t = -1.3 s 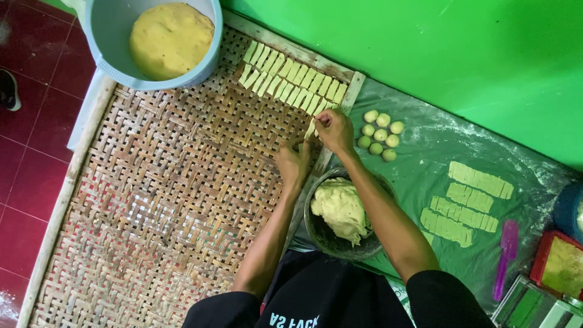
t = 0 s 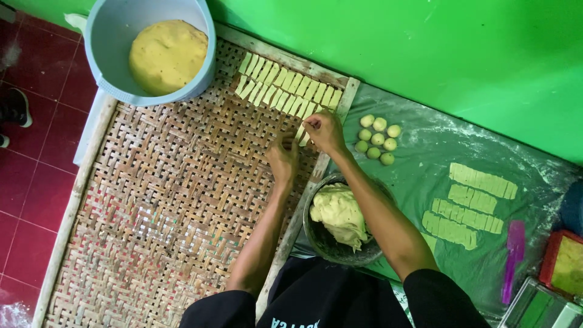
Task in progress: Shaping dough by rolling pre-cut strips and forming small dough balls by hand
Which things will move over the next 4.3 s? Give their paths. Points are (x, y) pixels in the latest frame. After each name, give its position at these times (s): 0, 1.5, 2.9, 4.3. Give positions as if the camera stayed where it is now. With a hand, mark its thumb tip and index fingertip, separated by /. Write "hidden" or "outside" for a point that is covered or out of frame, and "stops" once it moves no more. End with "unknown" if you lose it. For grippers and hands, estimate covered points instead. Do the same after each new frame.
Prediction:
pale dough strip: hidden hidden (424, 256) (287, 129)
left hand: (298, 143)/(296, 136) (350, 178)/(354, 175) (428, 256)/(430, 255) (281, 147)/(283, 144)
right hand: (306, 126)/(306, 122) (458, 224)/(455, 222) (430, 262)/(432, 258) (291, 125)/(292, 121)

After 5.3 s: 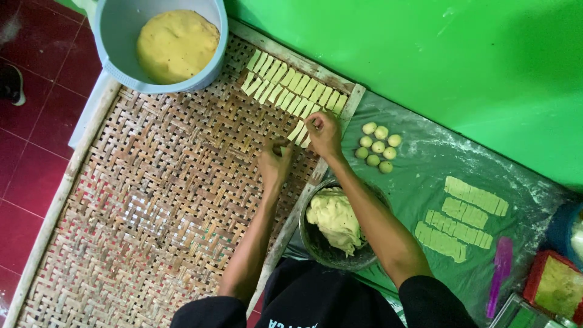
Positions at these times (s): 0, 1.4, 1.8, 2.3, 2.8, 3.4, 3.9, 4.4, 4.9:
left hand: (291, 147)/(287, 145) (283, 132)/(282, 126) (283, 134)/(283, 128) (282, 133)/(280, 128) (375, 229)/(384, 225) (420, 260)/(424, 250) (428, 272)/(430, 270) (429, 286)/(432, 285) (379, 275)/(387, 269)
right hand: (305, 121)/(309, 120) (296, 119)/(293, 117) (293, 118)/(292, 115) (361, 141)/(362, 136) (454, 254)/(456, 252) (420, 261)/(426, 248) (418, 261)/(421, 250) (419, 257)/(422, 251) (428, 281)/(429, 277)

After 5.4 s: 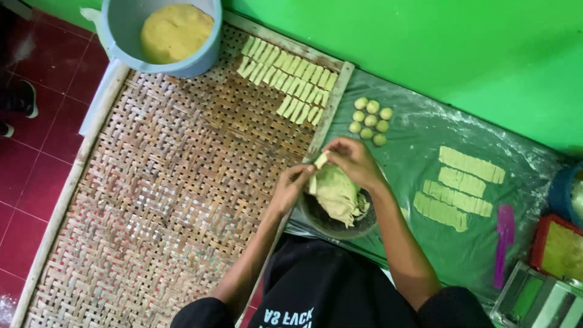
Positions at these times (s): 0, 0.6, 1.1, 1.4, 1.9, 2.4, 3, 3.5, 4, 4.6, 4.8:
pale dough strip: (321, 161) (271, 101) (271, 99) (272, 99) (273, 102) stops
pale dough strip: (312, 185) hidden hidden hidden hidden (265, 102) (267, 94) (267, 97) stops
left hand: (313, 170)/(318, 172) (269, 111)/(271, 111) (270, 110)/(272, 111) (268, 110)/(271, 111) (267, 113)/(269, 114) (264, 105)/(257, 85) (265, 103)/(256, 91) (263, 102)/(256, 97) (264, 108)/(259, 100) (313, 134)/(315, 130) (384, 189)/(394, 186)
right hand: (324, 155)/(323, 150) (278, 97)/(275, 93) (280, 94)/(277, 92) (280, 94)/(277, 92) (279, 95)/(279, 92) (266, 97)/(262, 93) (271, 89)/(270, 85) (271, 93)/(271, 90) (292, 86)/(287, 80) (447, 217)/(449, 213) (424, 227)/(426, 223)

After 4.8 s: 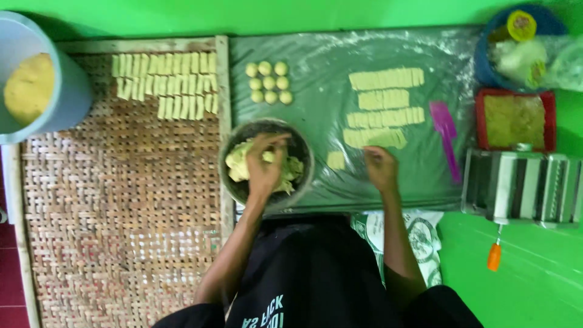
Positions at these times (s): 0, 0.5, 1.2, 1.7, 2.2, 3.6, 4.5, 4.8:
pale dough strip: hidden hidden (366, 172) (322, 155) (174, 117) (142, 96) hidden hidden
pale dough strip: hidden hidden hidden (317, 171) (186, 143) hidden (143, 103) (149, 103)
left hand: (283, 143)/(288, 136) (341, 171)/(344, 158) (345, 166)/(347, 164) (312, 160)/(317, 159) (181, 127)/(182, 129) (143, 106)/(142, 111) (140, 108)/(135, 109) (145, 110)/(143, 110)
right hand: (364, 154)/(365, 150) (342, 166)/(345, 155) (371, 175)/(372, 171) (323, 152)/(324, 144) (182, 113)/(179, 109) (151, 83)/(145, 82) (151, 98)/(147, 95) (157, 98)/(153, 96)

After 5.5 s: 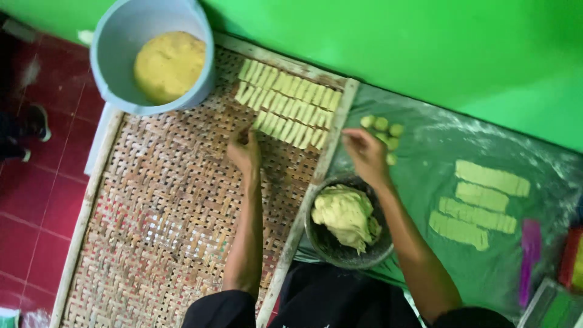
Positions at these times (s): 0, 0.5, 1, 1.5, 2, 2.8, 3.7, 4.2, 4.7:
pale dough strip: hidden (490, 241) (485, 244) (478, 241) (518, 260) (252, 154) (235, 122) stops
pale dough strip: hidden (431, 247) (432, 254) (432, 261) (432, 268) (250, 177) (235, 143) (227, 125) (233, 116)
left hand: (253, 134)/(251, 130) (405, 220)/(413, 217) (405, 244)/(414, 227) (405, 236)/(410, 229) (428, 259)/(433, 252) (245, 163)/(250, 165) (229, 132)/(230, 130) (218, 122)/(212, 118) (231, 122)/(229, 119)
right hand: (345, 140)/(341, 135) (455, 243)/(457, 239) (476, 239)/(483, 234) (471, 235)/(476, 234) (507, 253)/(517, 252) (261, 148)/(259, 146) (248, 113)/(246, 110) (234, 130)/(234, 126) (242, 114)/(242, 111)

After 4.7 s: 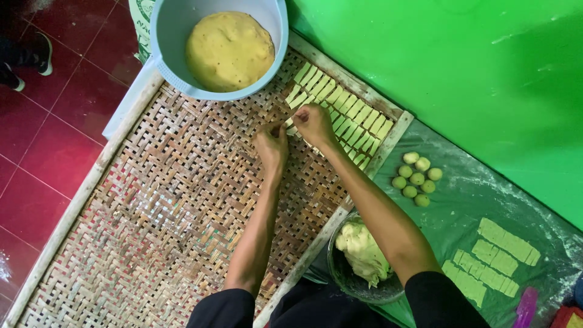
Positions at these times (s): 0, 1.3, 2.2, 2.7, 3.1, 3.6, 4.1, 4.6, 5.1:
pale dough strip: hidden hidden (470, 285) (476, 311) outside outside outside outside (387, 252)
pale dough strip: hidden hidden hidden hidden hidden hidden hidden (469, 321) (376, 280)
left hand: (287, 127)/(286, 123) (350, 204)/(349, 197) (477, 296)/(484, 288) (481, 293)/(482, 282) (476, 289)/(472, 279) (482, 290)/(481, 286) (484, 285)/(493, 286) (470, 309)/(478, 309) (382, 267)/(376, 262)
right hand: (295, 120)/(295, 117) (492, 277)/(490, 270) (467, 283)/(470, 280) (475, 313)/(478, 311) outside outside outside outside (392, 251)/(392, 242)

